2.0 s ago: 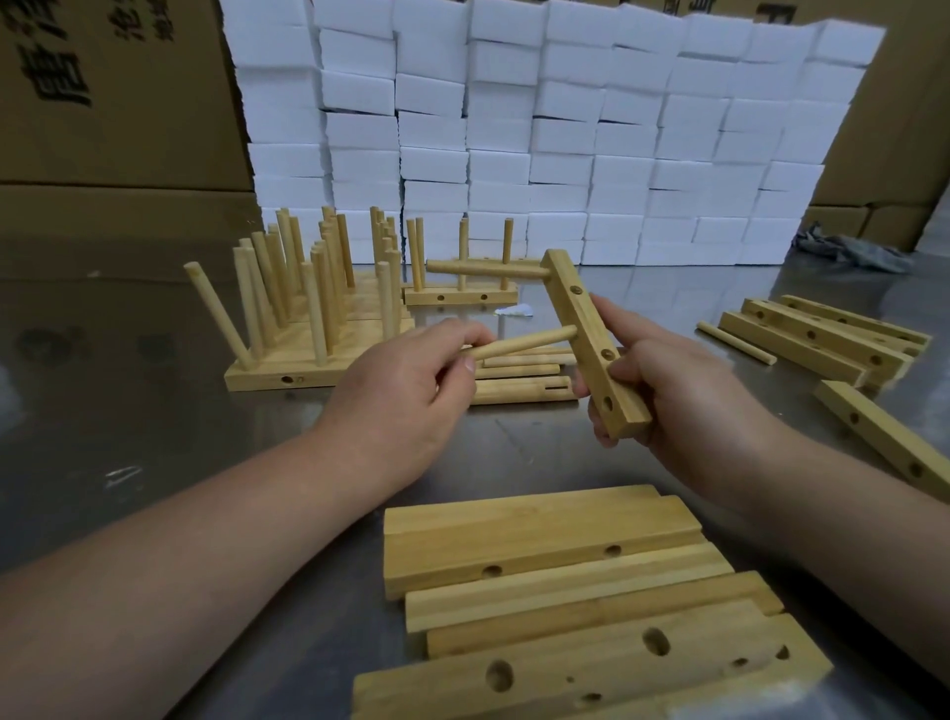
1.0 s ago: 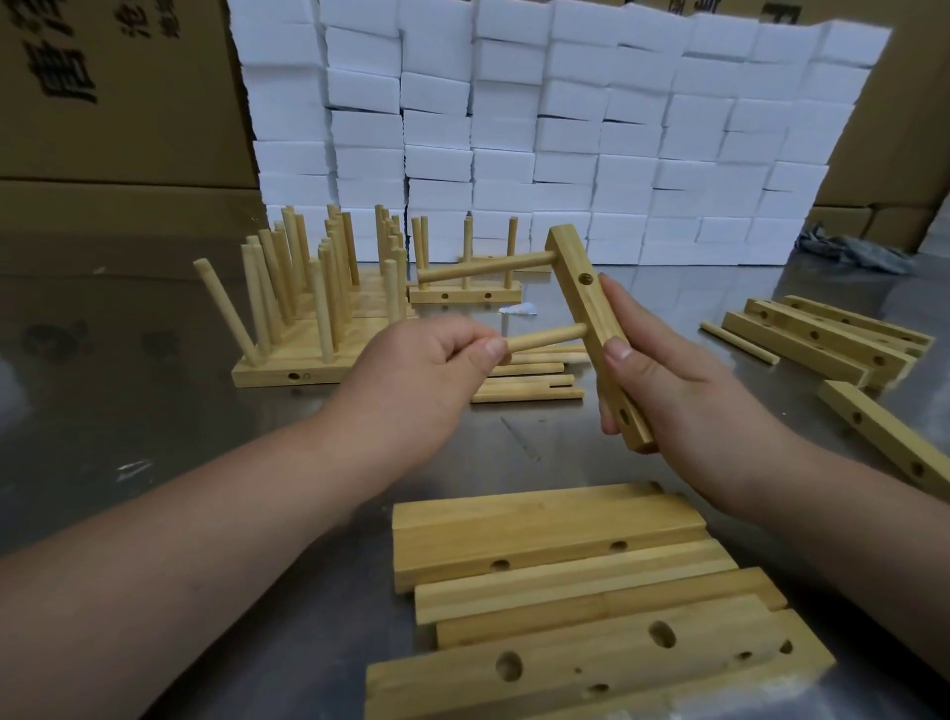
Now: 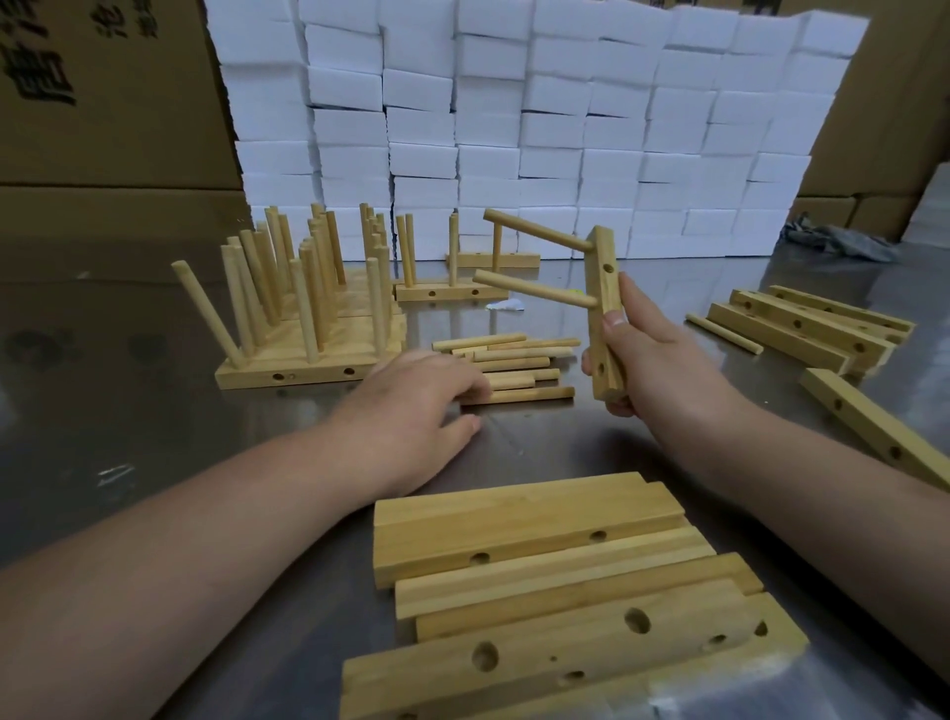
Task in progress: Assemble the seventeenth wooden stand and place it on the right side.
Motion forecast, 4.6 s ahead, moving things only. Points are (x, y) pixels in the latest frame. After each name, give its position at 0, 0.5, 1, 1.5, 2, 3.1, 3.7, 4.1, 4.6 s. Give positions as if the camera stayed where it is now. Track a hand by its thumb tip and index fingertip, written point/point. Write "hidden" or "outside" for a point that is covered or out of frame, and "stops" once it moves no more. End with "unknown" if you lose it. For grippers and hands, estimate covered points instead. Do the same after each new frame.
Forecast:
wooden stand base with pegs: (604, 313) (602, 312) (610, 311) (609, 311) (604, 312) (600, 270) (589, 262) (591, 332) (525, 340)
wooden dowel: (536, 290) (528, 294) (535, 285) (533, 285) (522, 291) (507, 267) (503, 265) (573, 241) (536, 263)
wooden dowel: (518, 395) (524, 380) (531, 367) (530, 364) (533, 371) (541, 363) (539, 349) (725, 254) (620, 261)
left hand: (489, 404)/(504, 379) (485, 371)/(498, 377) (479, 362)/(500, 364) (481, 361)/(502, 360) (502, 372)/(536, 350) (544, 350)/(540, 371) (530, 280)/(539, 349) (468, 339)/(432, 255) (452, 345)/(432, 328)
right hand: (607, 302)/(605, 253) (600, 303)/(603, 253) (613, 294)/(611, 248) (612, 296)/(608, 247) (592, 292)/(579, 267) (597, 276)/(569, 302) (602, 258)/(591, 226) (594, 324)/(570, 360) (604, 318)/(595, 321)

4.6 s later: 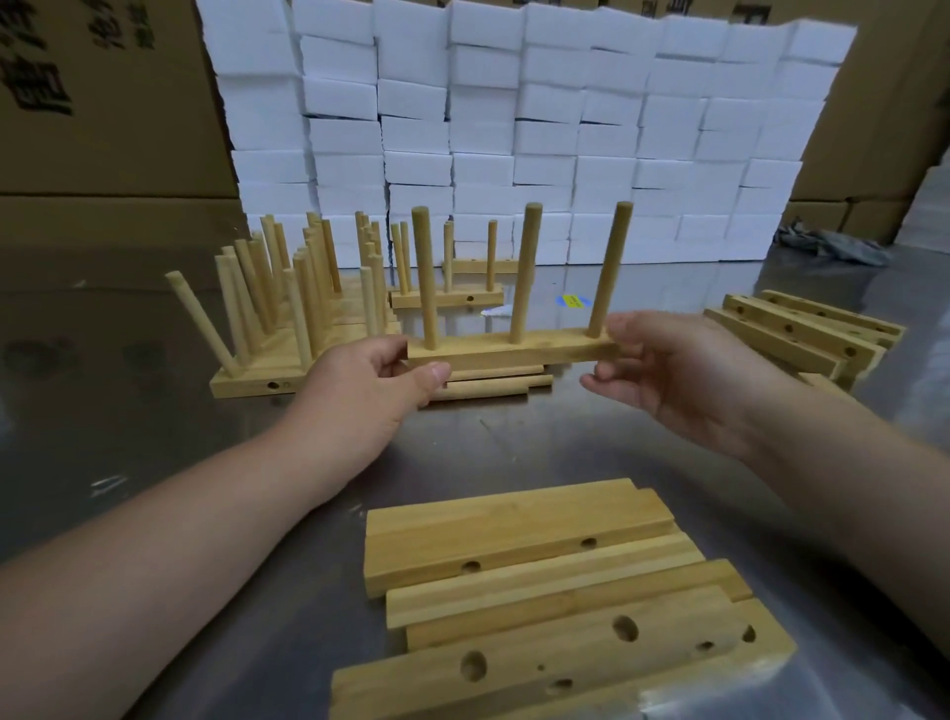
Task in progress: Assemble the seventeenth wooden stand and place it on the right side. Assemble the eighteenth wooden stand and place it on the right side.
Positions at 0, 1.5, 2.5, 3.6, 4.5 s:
wooden stand base with pegs: (512, 350) (446, 298) stops
wooden dowel: (525, 273) (456, 271) (444, 259) stops
wooden dowel: (609, 270) (504, 270) (487, 256) stops
wooden bar with holes: (520, 539) (520, 539) (520, 539) (493, 514) (597, 375)
wooden dowel: hidden hidden hidden (474, 395) (477, 338)
left hand: (445, 353)/(426, 336) (429, 355)/(430, 393) (441, 364)/(444, 391) (444, 394)/(468, 382) (446, 348)/(460, 355)
right hand: (595, 325)/(587, 328) (505, 300)/(504, 298) (510, 278)/(517, 283) (453, 552)/(413, 537) (569, 338)/(543, 312)

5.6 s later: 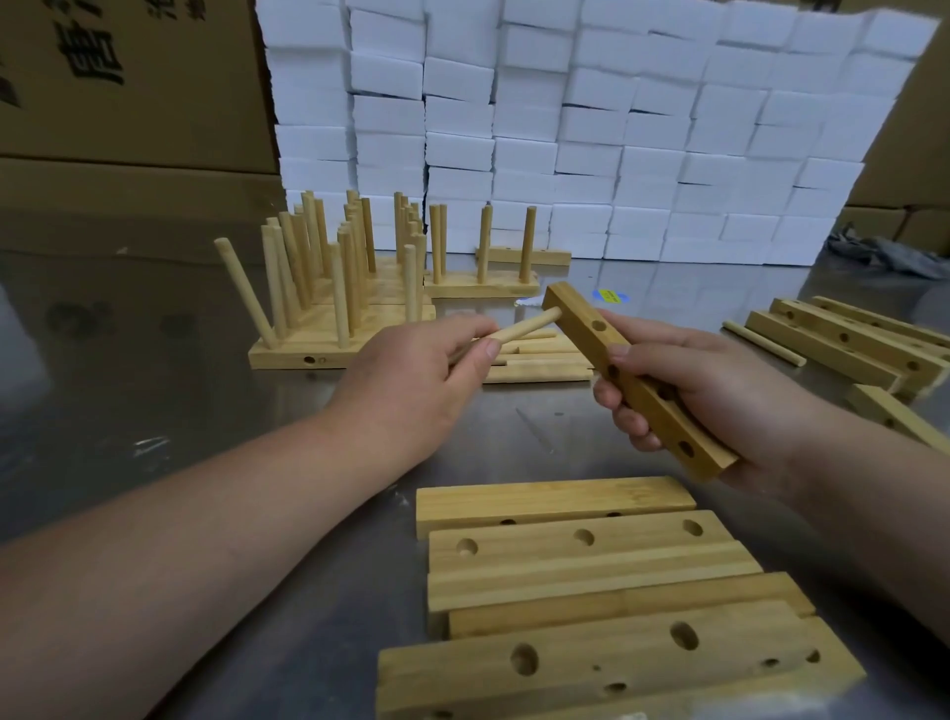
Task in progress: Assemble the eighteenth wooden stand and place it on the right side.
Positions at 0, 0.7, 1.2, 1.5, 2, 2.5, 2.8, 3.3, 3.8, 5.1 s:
wooden bar with holes: (638, 380) (633, 382) (669, 337) (655, 338) (623, 337) (601, 342) (606, 340) (595, 335) stops
wooden dowel: (512, 331) (509, 337) (560, 261) (576, 244) (533, 267) (505, 263) (505, 270) (487, 278) (491, 285) (493, 262)
wooden dowel: hidden (537, 375) (537, 375) (537, 375) (522, 391) (529, 342) (539, 349) (539, 350) (533, 356) (532, 338)
left hand: (494, 336)/(512, 344) (488, 327)/(516, 359) (476, 330)/(490, 305) (502, 374)/(522, 348) (506, 390)/(510, 373) (502, 350)/(510, 360) (506, 354)/(534, 339) (514, 337)/(536, 374) (515, 351)/(533, 345) (515, 338)/(548, 322)
right hand: (596, 348)/(555, 305) (582, 356)/(543, 308) (644, 306)/(618, 314) (654, 307)/(627, 323) (618, 335)/(597, 312) (603, 341)/(575, 293) (605, 341)/(585, 284) (595, 326)/(575, 269) (597, 326)/(595, 274) (586, 329)/(552, 312)

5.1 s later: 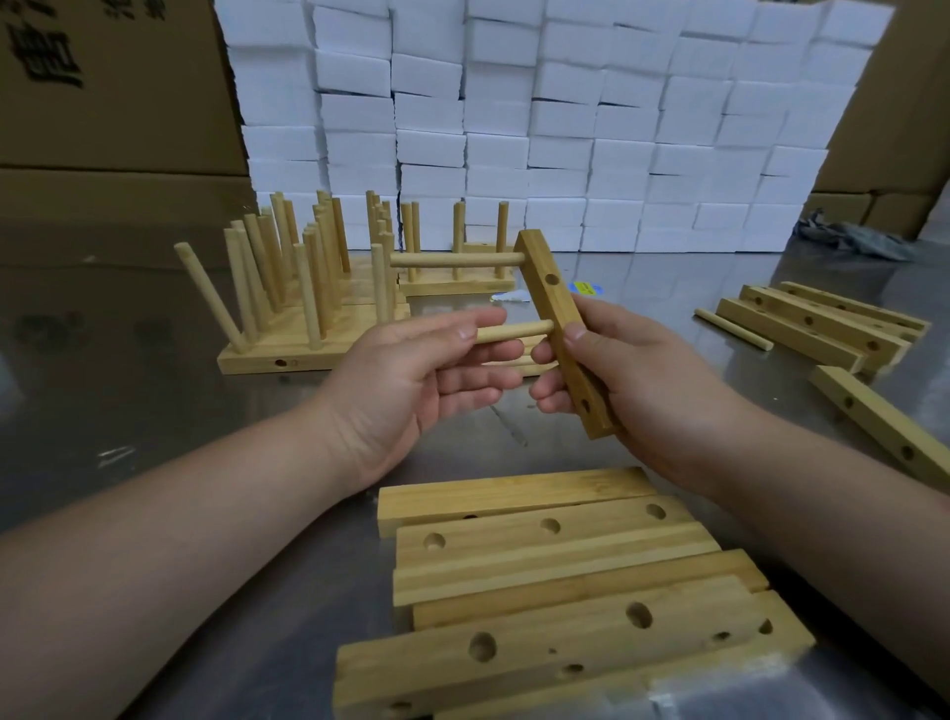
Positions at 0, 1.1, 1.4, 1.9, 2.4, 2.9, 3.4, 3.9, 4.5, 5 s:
wooden bar with holes: (566, 333) (594, 297) (643, 313) (633, 306) (615, 315) (602, 317) (599, 310) (598, 286) (603, 324) (632, 397)
wooden dowel: (457, 258) (487, 239) (562, 232) (552, 234) (536, 250) (514, 243) (500, 236) (498, 217) (484, 261) (483, 332)
wooden dowel: (497, 333) (510, 317) (560, 290) (548, 293) (542, 305) (516, 301) (504, 300) (504, 292) (504, 332) (490, 392)
wooden dowel: hidden (512, 372) (518, 374) (528, 392) (513, 410) (538, 389) (535, 378) (540, 378) (539, 413) (538, 479)
left hand: (479, 332)/(513, 315) (439, 299)/(487, 315) (468, 386)/(492, 362) (495, 409)/(497, 400) (498, 414)/(486, 414) (518, 391)/(554, 368) (526, 380)/(569, 367) (533, 350)/(560, 383) (366, 259)/(369, 225) (472, 331)/(472, 336)
right hand: (553, 321)/(518, 306) (590, 292)/(560, 249) (635, 295)/(609, 289) (613, 303)/(590, 300) (615, 306)/(590, 304) (587, 300)/(568, 287) (579, 293)/(557, 265) (576, 290)/(558, 242) (577, 324)/(564, 271) (555, 307)/(510, 327)

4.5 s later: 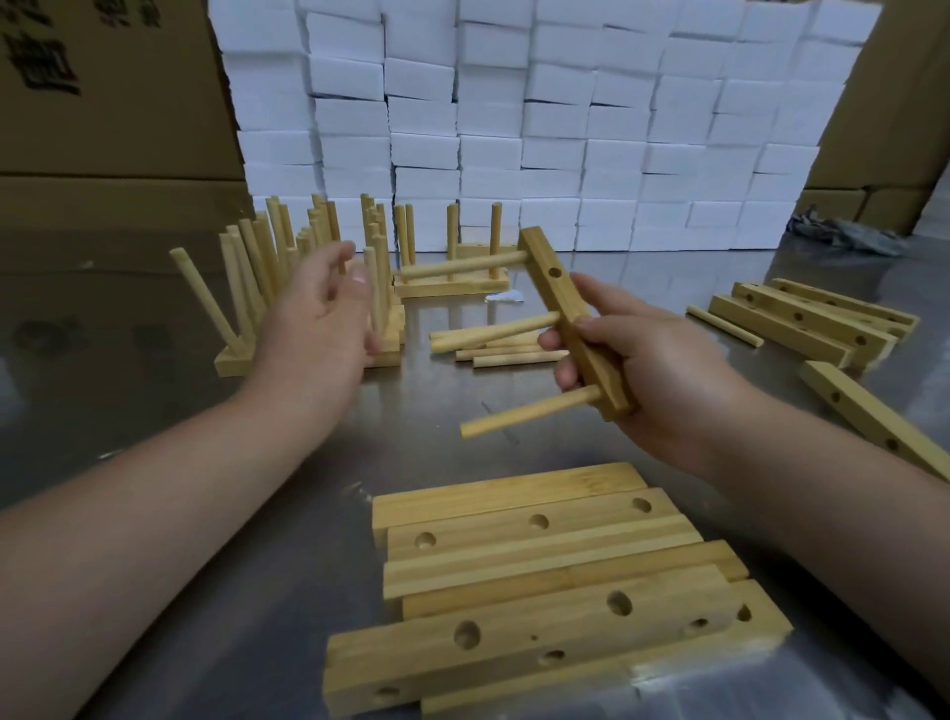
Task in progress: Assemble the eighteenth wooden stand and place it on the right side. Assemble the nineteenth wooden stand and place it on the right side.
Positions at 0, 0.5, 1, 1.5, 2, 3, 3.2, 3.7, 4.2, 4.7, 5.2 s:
wooden bar with holes: hidden (590, 394) (608, 405) (628, 356) (544, 346) (450, 338) (485, 254) (434, 290) (447, 297) stops
wooden dowel: (463, 264) (462, 331) (470, 338) (470, 270) (406, 295) (403, 292) (450, 203) (413, 248) stops
wooden dowel: (494, 333) (480, 392) (485, 403) (548, 268) (491, 271) (485, 282) (522, 208) (461, 248) stops
wooden dowel: (530, 411) (526, 475) (527, 494) (669, 257) (583, 239) (566, 270) (594, 208) (509, 247) stops
wooden dowel: hidden hidden hidden hidden hidden (521, 357) (521, 357) (521, 357) (521, 357) (517, 359) (512, 310)
left hand: (358, 262)/(361, 229) (462, 331)/(463, 336) (467, 321)/(480, 354) (488, 367)/(493, 296) (439, 360)/(439, 369) (411, 334)/(411, 316) (412, 341)/(422, 353) (409, 342)/(415, 368) (415, 344)/(418, 368) (424, 349)/(424, 373) (471, 375)/(482, 406)
right hand: (566, 324)/(553, 271) (543, 307)/(498, 328) (543, 327)/(499, 337) (579, 324)/(583, 347) (605, 302)/(571, 332) (559, 324)/(553, 318) (575, 268)/(576, 272) (510, 287)/(514, 289) (528, 280)/(528, 270) (501, 358)/(495, 357) (500, 294)/(493, 296)

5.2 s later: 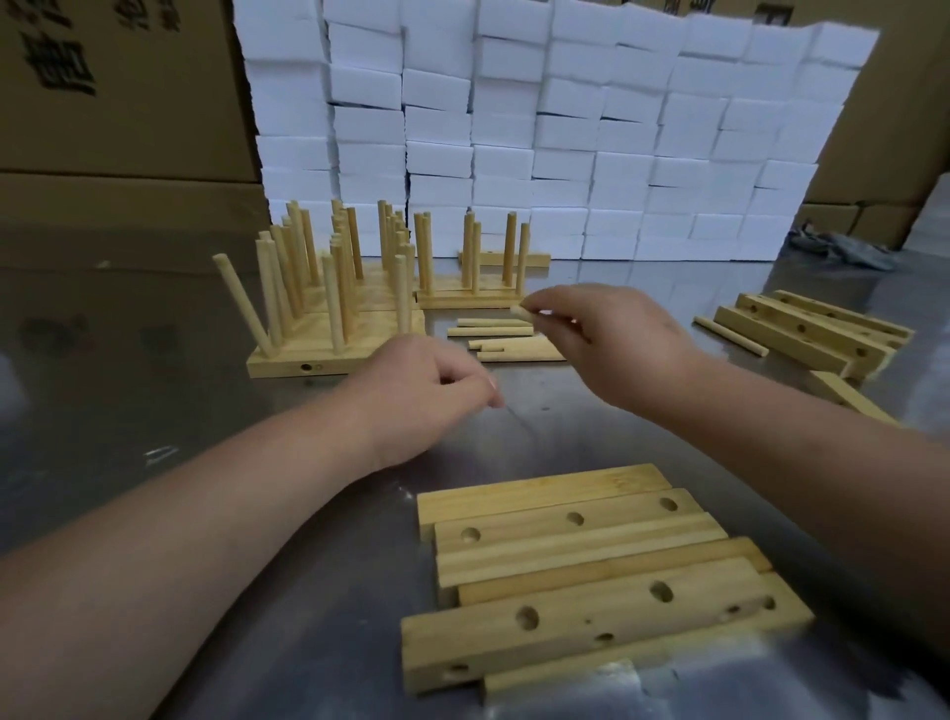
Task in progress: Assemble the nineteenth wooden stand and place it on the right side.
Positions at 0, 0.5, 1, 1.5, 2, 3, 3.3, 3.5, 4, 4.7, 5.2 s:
wooden bar with holes: (542, 493) (543, 469) (490, 358) (493, 353) (497, 368) (485, 364) (472, 339) (472, 335) (484, 321) (484, 314) (461, 314)
wooden dowel: (540, 319) (577, 339) (602, 312) (591, 333) (594, 337) (573, 346) (539, 401) (542, 402) (546, 398) (551, 397) (563, 335)
left hand: (503, 381)/(514, 410) (534, 448)/(526, 465) (481, 343)/(495, 352) (482, 337)/(522, 330) (505, 345)/(537, 322) (474, 341)/(513, 343) (469, 307)/(498, 316) (467, 319)/(487, 301) (482, 303)/(497, 319) (470, 305)/(487, 311) (447, 307)/(476, 318)
right hand: (529, 304)/(518, 304) (585, 348)/(567, 322) (607, 317)/(596, 293) (591, 327)/(578, 323) (584, 338)/(569, 326) (564, 349)/(565, 351) (513, 407)/(526, 411) (513, 403)/(526, 415) (513, 400)/(527, 406) (517, 391)/(529, 400) (564, 335)/(564, 329)

